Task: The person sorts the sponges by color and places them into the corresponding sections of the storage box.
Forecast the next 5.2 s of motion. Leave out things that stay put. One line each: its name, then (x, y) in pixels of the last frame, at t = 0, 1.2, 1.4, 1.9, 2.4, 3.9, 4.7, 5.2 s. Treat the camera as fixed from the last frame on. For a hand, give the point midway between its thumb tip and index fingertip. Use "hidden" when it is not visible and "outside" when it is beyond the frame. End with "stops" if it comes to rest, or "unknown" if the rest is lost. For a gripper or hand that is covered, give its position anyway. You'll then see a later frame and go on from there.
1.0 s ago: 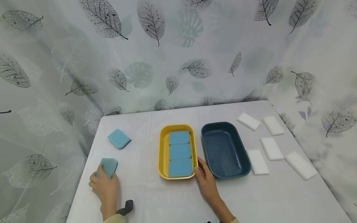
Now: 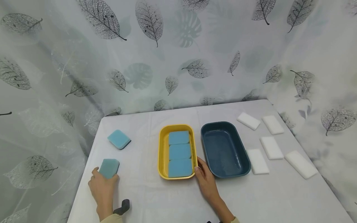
blue sponge: (108, 168) (145, 147) (151, 144) (167, 140) (178, 138) stops
left hand: (106, 174) (144, 149) (150, 146) (166, 141) (176, 140) (176, 138) (149, 131) (133, 132)

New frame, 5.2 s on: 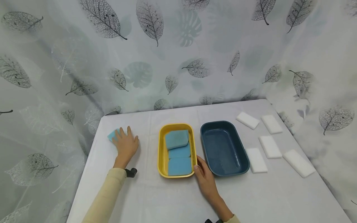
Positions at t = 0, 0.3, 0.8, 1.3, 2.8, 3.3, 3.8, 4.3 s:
blue sponge: (117, 137) (117, 137) (118, 136) (117, 136) (129, 137) (137, 135) (144, 137) (152, 138)
left hand: (133, 131) (126, 133) (123, 133) (123, 134) (127, 139) (135, 137) (142, 138) (151, 139)

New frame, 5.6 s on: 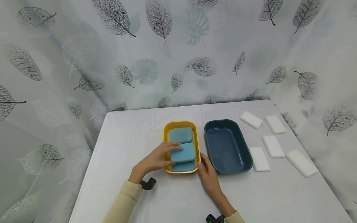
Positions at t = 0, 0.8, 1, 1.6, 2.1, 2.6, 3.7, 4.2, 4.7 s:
blue sponge: (183, 152) (183, 153) (182, 152) (173, 149) stops
yellow plastic tray: (182, 147) (181, 147) (179, 147) (171, 145) (169, 144) stops
left hand: (180, 157) (181, 158) (179, 156) (170, 153) (171, 152) (189, 153) (215, 161) stops
right hand: (200, 158) (199, 157) (197, 157) (188, 154) (188, 154) (203, 156) (264, 159) (262, 161) (262, 162)

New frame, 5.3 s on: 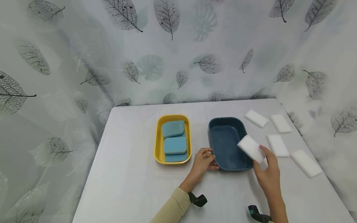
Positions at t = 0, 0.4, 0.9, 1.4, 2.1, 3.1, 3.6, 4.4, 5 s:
white sponge: (252, 149) (235, 152) (229, 158) stops
right hand: (259, 155) (243, 158) (237, 161) (234, 162) (232, 161) (254, 146) (277, 146) (278, 151) (280, 150)

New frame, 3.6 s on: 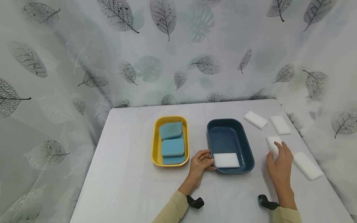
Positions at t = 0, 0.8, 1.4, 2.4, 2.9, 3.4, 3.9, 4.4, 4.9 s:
white sponge: (276, 146) (277, 146) (278, 147) (258, 136) (238, 137) (227, 147) (227, 144) (224, 145) (223, 147)
left hand: (214, 156) (214, 155) (214, 155) outside unknown
right hand: (276, 147) (277, 153) (280, 152) (261, 143) (245, 144) (235, 151) (233, 147) (232, 147) (230, 149)

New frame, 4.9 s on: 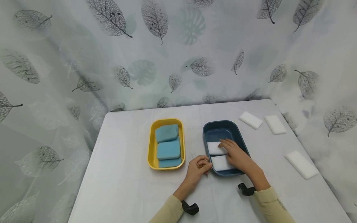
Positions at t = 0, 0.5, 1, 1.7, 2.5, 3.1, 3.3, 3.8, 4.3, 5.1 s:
white sponge: (301, 164) (301, 164) (301, 164) (301, 164) (301, 164) (300, 164) (300, 163) (300, 163) (294, 160) (269, 147)
right hand: (226, 150) (226, 147) (246, 142) (266, 144) (288, 152) (293, 156) (296, 156) (296, 158) (291, 153) (266, 142)

